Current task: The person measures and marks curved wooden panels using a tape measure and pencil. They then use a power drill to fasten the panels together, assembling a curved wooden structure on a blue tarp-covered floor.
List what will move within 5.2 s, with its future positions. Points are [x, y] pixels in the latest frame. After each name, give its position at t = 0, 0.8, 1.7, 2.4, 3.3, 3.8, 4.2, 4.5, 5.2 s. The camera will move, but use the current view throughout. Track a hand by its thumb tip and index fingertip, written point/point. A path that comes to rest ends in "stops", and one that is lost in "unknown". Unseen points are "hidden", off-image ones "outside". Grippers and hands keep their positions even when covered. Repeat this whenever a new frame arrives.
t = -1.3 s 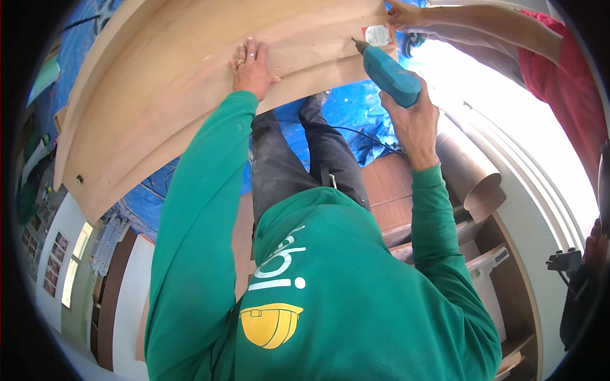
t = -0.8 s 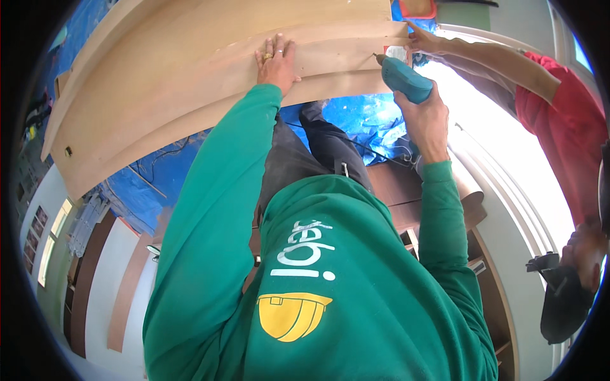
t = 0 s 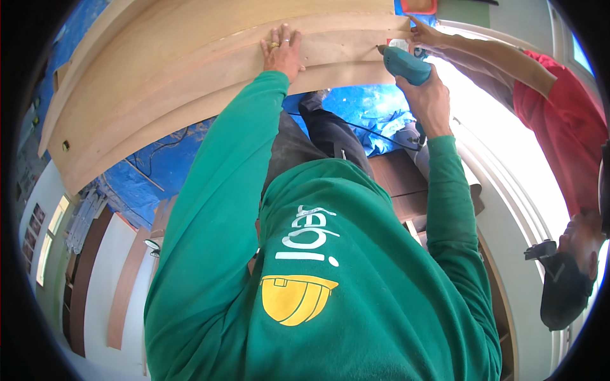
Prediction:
teal corded power drill: [406, 66] [282, 104] [89, 154] [88, 152] [86, 156] [83, 157] stops
left hand: [301, 65]/[298, 30] [220, 88]/[189, 91] [111, 136]/[111, 136] [109, 134]/[109, 133] [109, 134]/[108, 134] [105, 142]/[95, 144] [104, 144]/[94, 146] [104, 139]/[97, 139] unknown
right hand: [400, 77]/[418, 69] [281, 128]/[299, 98] [92, 160]/[86, 145] [91, 159]/[86, 144] [88, 162]/[84, 148] [85, 162]/[83, 149] [85, 165]/[83, 151] [87, 168]/[83, 156] [86, 170]/[83, 153]

